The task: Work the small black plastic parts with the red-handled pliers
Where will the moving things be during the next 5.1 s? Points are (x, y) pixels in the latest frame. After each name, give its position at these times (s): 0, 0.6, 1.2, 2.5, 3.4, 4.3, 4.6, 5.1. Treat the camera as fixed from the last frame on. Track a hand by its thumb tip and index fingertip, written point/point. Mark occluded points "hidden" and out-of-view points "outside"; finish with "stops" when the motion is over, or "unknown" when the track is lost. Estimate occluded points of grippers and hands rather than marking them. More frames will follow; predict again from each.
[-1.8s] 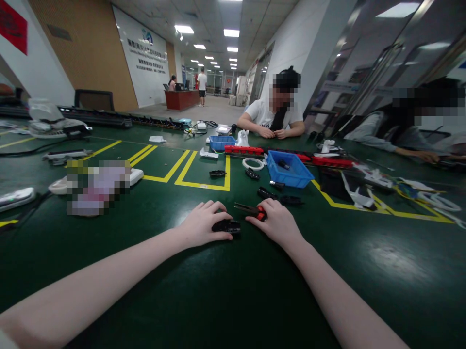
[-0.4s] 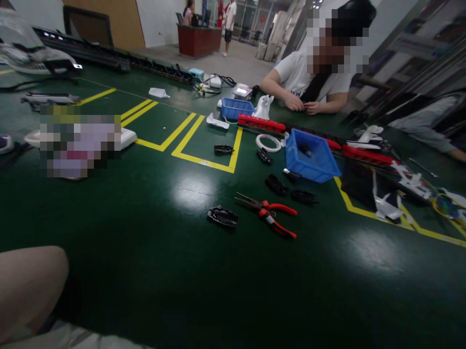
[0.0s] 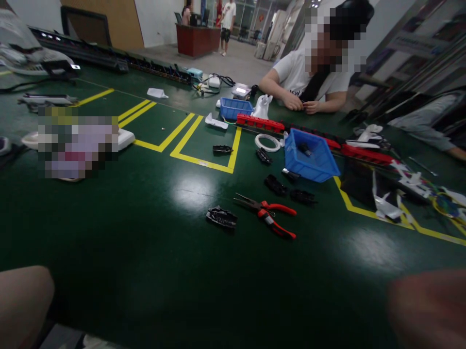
red-handled needle-nose pliers: (266, 210) (262, 209) (278, 221) (269, 232) stops

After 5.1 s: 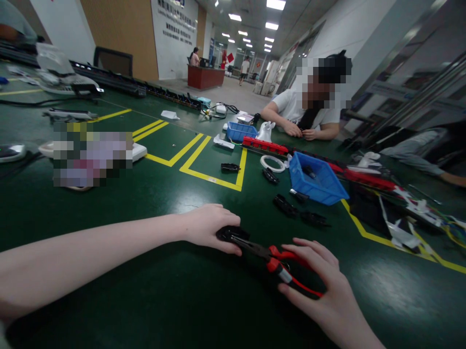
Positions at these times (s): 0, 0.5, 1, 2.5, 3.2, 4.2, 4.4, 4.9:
small black plastic part: (232, 235) (231, 234) (231, 234) (229, 237) (230, 235) (230, 244) stops
left hand: (240, 255)/(230, 236) (240, 257)/(229, 235) (239, 254)/(230, 234) (237, 259)/(227, 238) (238, 256)/(226, 236) (235, 268)/(227, 243) stops

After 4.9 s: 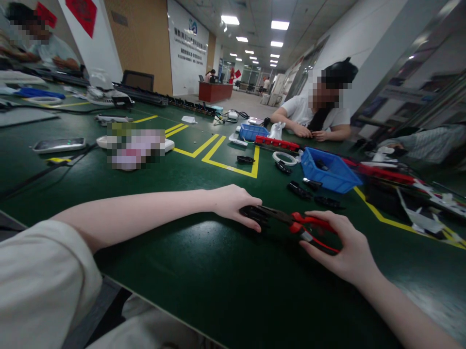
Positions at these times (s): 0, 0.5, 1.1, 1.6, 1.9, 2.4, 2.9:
small black plastic part: (254, 214) (253, 212) (252, 211) (247, 213) (243, 212) (252, 221) (248, 224)
left hand: (259, 231)/(250, 213) (259, 225)/(258, 209) (257, 222)/(263, 203) (250, 228)/(266, 202) (246, 227)/(256, 202) (248, 230)/(265, 211) (245, 235)/(255, 219)
right hand: (303, 238)/(305, 214) (302, 235)/(303, 210) (306, 231)/(309, 202) (301, 237)/(304, 214) (302, 234)/(305, 214) (309, 232)/(311, 209) (304, 236)/(303, 215)

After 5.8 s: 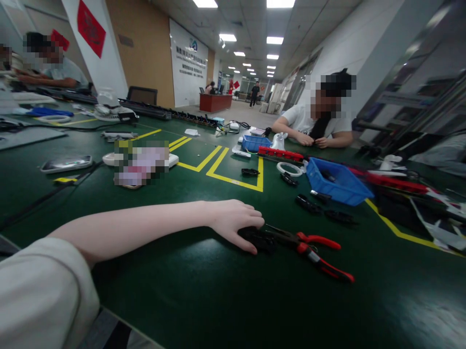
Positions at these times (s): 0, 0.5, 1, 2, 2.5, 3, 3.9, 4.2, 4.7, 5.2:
left hand: (255, 253)/(252, 232) (255, 251)/(251, 232) (266, 259)/(257, 232) (264, 246)/(255, 232) (265, 241)/(252, 225) (265, 242)/(255, 226) (262, 246)/(260, 228) (261, 250)/(259, 229) stops

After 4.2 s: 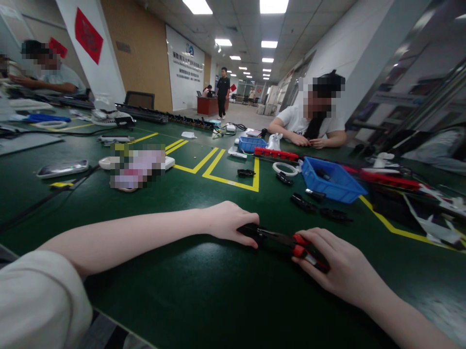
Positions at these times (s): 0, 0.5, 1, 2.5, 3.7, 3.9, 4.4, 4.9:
left hand: (255, 248)/(254, 228) (257, 250)/(253, 231) (258, 250)/(252, 231) (255, 254)/(255, 233) (246, 237)/(263, 229) (245, 237)/(265, 234) (245, 244)/(254, 236) (255, 251)/(248, 232)
right hand: (299, 255)/(296, 236) (301, 256)/(297, 237) (300, 256)/(295, 238) (307, 257)/(298, 239) (304, 261)/(295, 242) (304, 263)/(294, 244) (305, 264)/(293, 243) (300, 261)/(292, 244)

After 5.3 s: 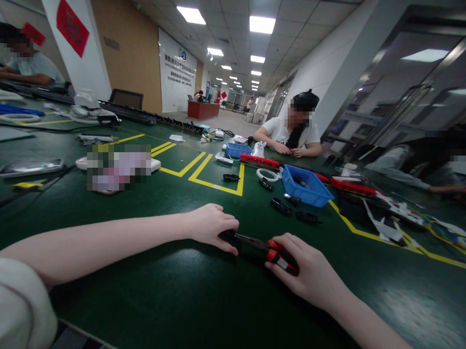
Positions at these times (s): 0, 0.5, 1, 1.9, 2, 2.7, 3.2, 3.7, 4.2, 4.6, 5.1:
red-handled needle-nose pliers: (272, 251) (271, 253) (270, 248) (277, 241) (276, 244) (275, 245) (274, 246) stops
left hand: (236, 256)/(229, 233) (234, 258)/(229, 234) (236, 252)/(235, 233) (234, 251)/(252, 230) (235, 250)/(252, 226) (234, 248)/(239, 227) (233, 248)/(242, 235) (234, 250)/(241, 237) stops
right hand: (270, 261)/(269, 245) (271, 263)/(267, 247) (268, 256)/(267, 242) (273, 251)/(273, 233) (272, 253)/(273, 233) (270, 255)/(273, 237) (270, 256)/(272, 239) (268, 258)/(270, 242) (267, 258)/(269, 242) (267, 259)/(270, 245) (276, 256)/(272, 242)

